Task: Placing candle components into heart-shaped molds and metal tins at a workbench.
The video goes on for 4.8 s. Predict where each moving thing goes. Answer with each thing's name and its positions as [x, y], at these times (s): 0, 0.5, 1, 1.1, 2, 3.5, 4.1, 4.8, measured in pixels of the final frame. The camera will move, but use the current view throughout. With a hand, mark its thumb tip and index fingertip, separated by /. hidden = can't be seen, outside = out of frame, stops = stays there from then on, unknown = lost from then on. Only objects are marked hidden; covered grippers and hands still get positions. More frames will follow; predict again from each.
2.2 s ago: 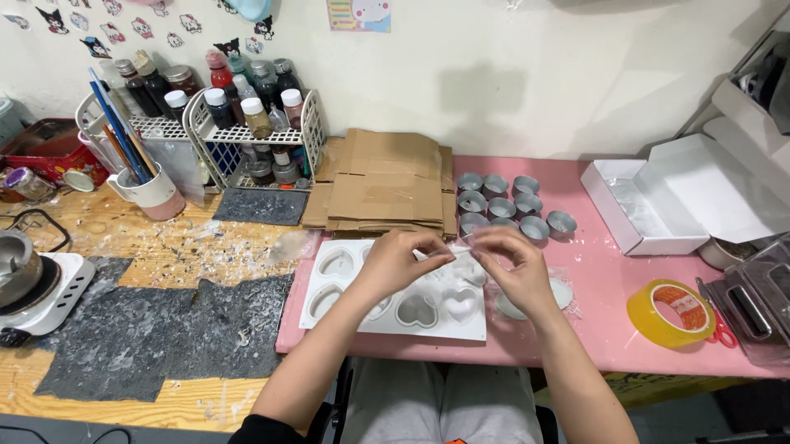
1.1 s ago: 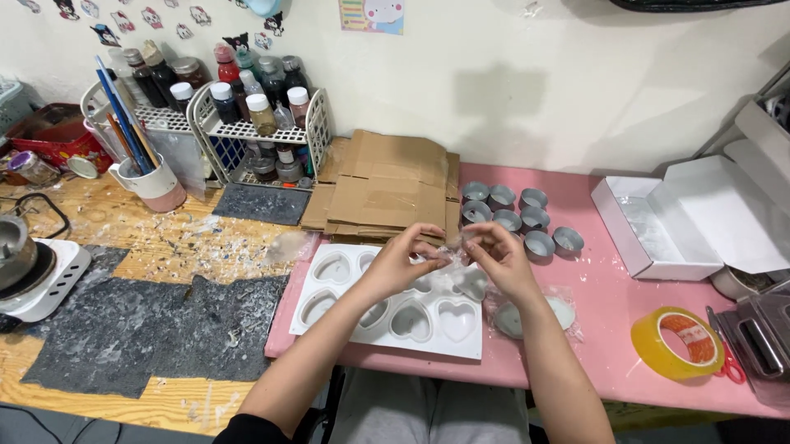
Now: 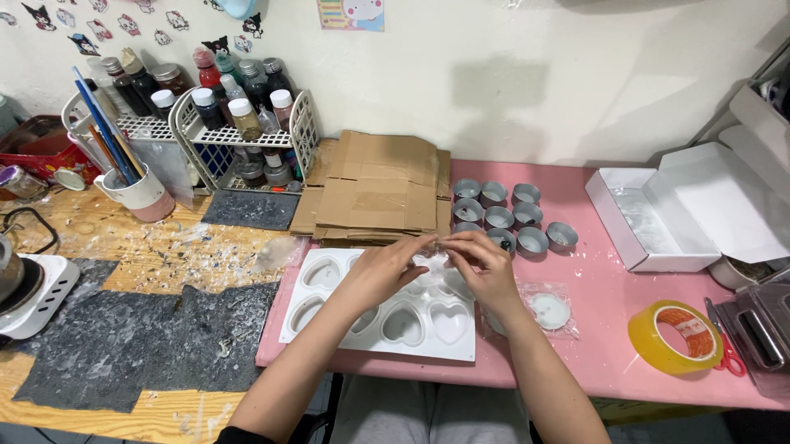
small clear plastic bag: [437, 277] [437, 288] [435, 293] [438, 292] [440, 290] [431, 280] [415, 261] [423, 275]
pale heart-shaped candle: [458, 285] [458, 285] [458, 285] [458, 285] [458, 285] [458, 285] [459, 286] [395, 245]
left hand: [426, 272]/[433, 236] [426, 263]/[427, 253] [423, 264]/[421, 262] [425, 276]/[428, 272] [424, 289]/[422, 277] [420, 297]/[412, 285] [407, 286]/[399, 278] [398, 286]/[396, 277]
right hand: [452, 255]/[443, 244] [444, 270]/[442, 266] [444, 269]/[437, 262] [445, 266]/[440, 260] [441, 271]/[436, 272] [429, 294]/[431, 271] [470, 281]/[474, 278] [417, 236]/[412, 224]

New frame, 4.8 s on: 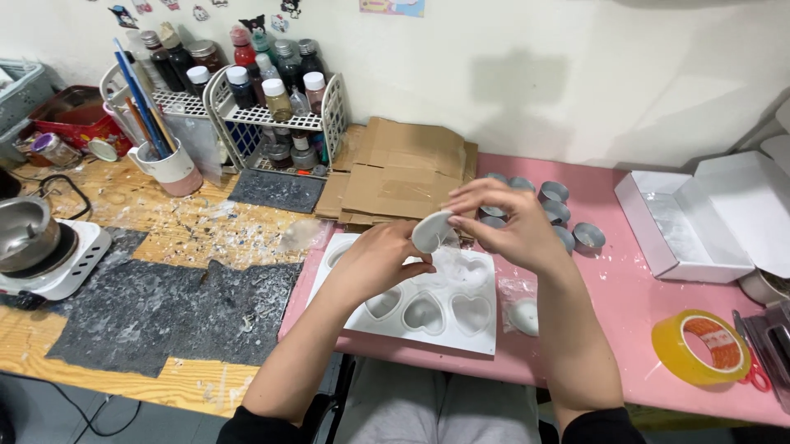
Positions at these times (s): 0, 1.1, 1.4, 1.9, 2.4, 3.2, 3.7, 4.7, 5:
small clear plastic bag: [454, 264] [449, 263] [448, 264] [449, 266] [450, 269] [440, 272] [434, 274] [417, 287] [421, 267]
pale heart-shaped candle: [432, 231] [439, 248] [438, 249] [439, 251] [440, 256] [438, 266] [434, 265] [423, 275] [417, 259]
left hand: [429, 273]/[427, 265] [429, 277]/[425, 270] [429, 282]/[423, 274] [429, 283]/[426, 274] [428, 284]/[425, 275] [426, 284]/[421, 276] [419, 283]/[417, 273] [420, 283]/[419, 271] [412, 246]/[406, 223]
right hand: [454, 224]/[450, 212] [445, 247]/[450, 236] [444, 249]/[451, 242] [446, 252]/[452, 242] [445, 258]/[446, 248] [442, 265]/[442, 254] [432, 260]/[428, 243] [438, 271]/[427, 261] [434, 253]/[430, 247]

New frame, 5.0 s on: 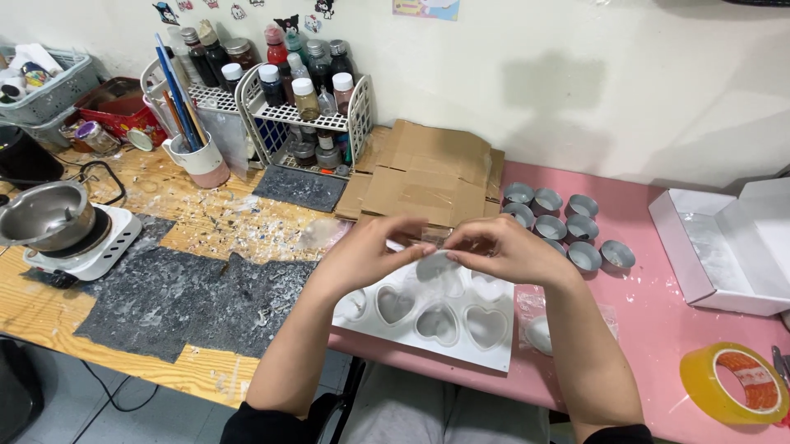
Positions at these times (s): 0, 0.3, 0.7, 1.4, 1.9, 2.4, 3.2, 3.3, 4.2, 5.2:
small clear plastic bag: [437, 274] [435, 270] [437, 261] [439, 260] [441, 251] [434, 251] [473, 260] [474, 260] [484, 263] [477, 261]
pale heart-shaped candle: [433, 265] [431, 262] [427, 261] hidden hidden [436, 254] [472, 249] [475, 250] [482, 262] [478, 256]
left hand: [429, 252]/[425, 228] [423, 243]/[420, 245] [426, 245]/[420, 245] [435, 243]/[423, 245] [432, 233]/[425, 237] [424, 211]/[430, 225] [462, 234]/[468, 232] [462, 235]/[470, 229] [464, 250]/[482, 243] [472, 244]/[473, 231]
right hand: [451, 260]/[447, 254] [447, 259]/[436, 247] [437, 268]/[435, 254] [433, 278]/[427, 263] [435, 251]/[438, 241] [448, 240]/[443, 235] [497, 240]/[493, 220] [501, 243]/[495, 227] [517, 252]/[502, 246] [491, 255]/[489, 244]

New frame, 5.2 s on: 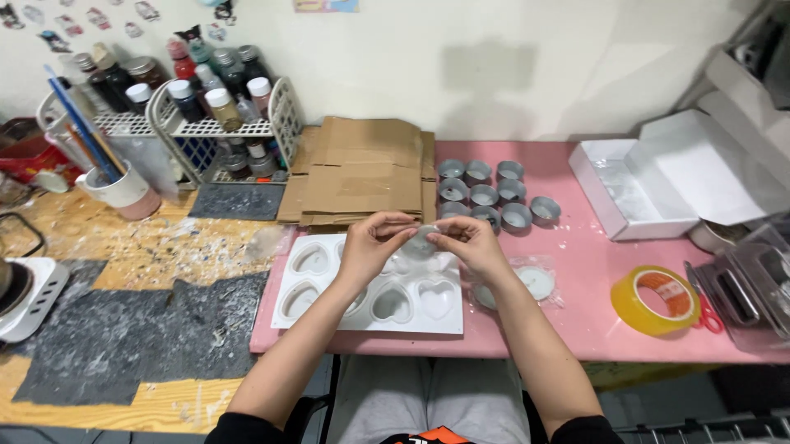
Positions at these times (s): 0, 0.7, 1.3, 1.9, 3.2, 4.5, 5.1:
small clear plastic bag: [420, 248] [576, 275] [586, 277] stops
pale heart-shaped candle: [420, 243] [576, 273] [586, 274] stops
small clear plastic bag: hidden hidden hidden hidden [636, 184] [472, 267] [502, 285]
left hand: [411, 233]/[410, 219] [494, 361]/[503, 328] [502, 358]/[500, 310] [502, 361]/[500, 314] [498, 357]/[498, 320] [454, 265]/[460, 264] [378, 282]/[380, 269]
right hand: [433, 239]/[430, 228] [578, 271]/[585, 247] [603, 252]/[604, 223] [621, 211]/[626, 203] [653, 173]/[653, 171] [495, 258]/[484, 252] [518, 254]/[524, 238]

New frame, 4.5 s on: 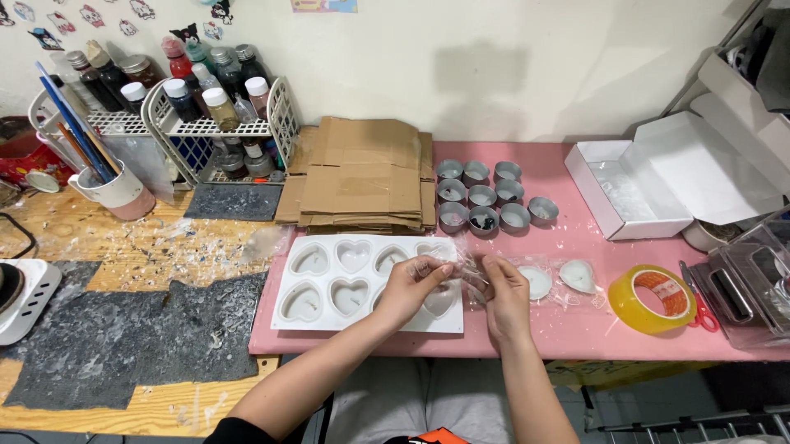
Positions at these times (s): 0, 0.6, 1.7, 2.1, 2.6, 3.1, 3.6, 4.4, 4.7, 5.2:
small clear plastic bag: [464, 271] [492, 288] stops
pale heart-shaped candle: [310, 260] [310, 260] [310, 260] [310, 260] [316, 254] [315, 251] [315, 252] [308, 248] [322, 231] [393, 273]
left hand: [446, 269]/[452, 269] [369, 287]/[372, 274] [299, 257]/[289, 255] [296, 243]/[291, 243] [300, 245]/[293, 245] [301, 244]/[294, 242] [299, 247]/[291, 248] [295, 246]/[288, 248] [306, 253]/[297, 236] [387, 284]/[384, 264]
right hand: [486, 263]/[476, 256] [509, 258]/[515, 242] [433, 258]/[431, 241] [324, 236]/[325, 209] [329, 233]/[334, 231] [331, 229]/[334, 227] [328, 239]/[321, 235] [322, 252]/[320, 244] [342, 227]/[337, 211] [409, 266]/[400, 254]

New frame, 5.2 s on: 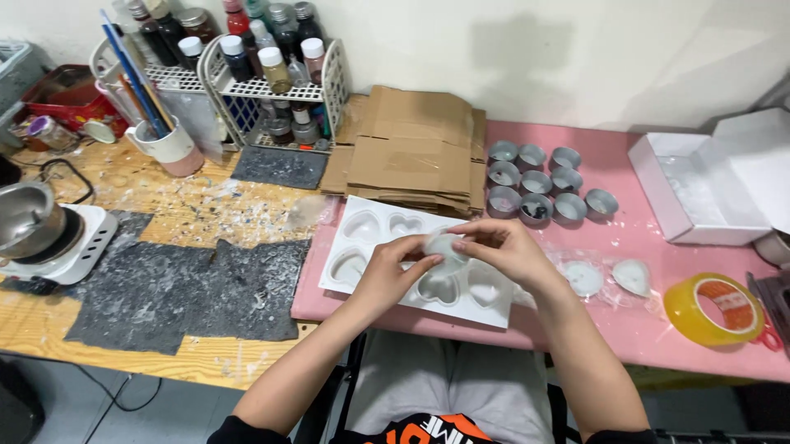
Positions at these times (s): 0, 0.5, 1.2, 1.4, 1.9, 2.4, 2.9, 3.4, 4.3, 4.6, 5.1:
small clear plastic bag: [535, 276] [535, 276] [544, 274] [544, 272] [551, 249] [487, 235] [454, 228] [443, 239] [442, 253] [450, 259] [459, 247]
pale heart-shaped candle: [446, 250] [478, 248] [481, 256] [481, 255] [476, 253] stops
left hand: [439, 261]/[437, 241] [474, 245]/[475, 227] [485, 253]/[478, 248] [483, 252]/[480, 248] [468, 253]/[469, 237] [440, 234]/[445, 220] [426, 221]/[420, 202] [433, 226]/[435, 205] [437, 246]/[434, 239] [434, 259]/[433, 246] [438, 252]/[429, 239]
right hand: [461, 246]/[451, 233] [527, 253]/[523, 240] [552, 269]/[560, 248] [546, 273]/[560, 249] [584, 242]/[596, 218] [530, 213]/[530, 199] [481, 204]/[480, 194] [474, 209]/[469, 208] [451, 230]/[445, 215] [451, 232]/[449, 218] [447, 226]/[445, 210]

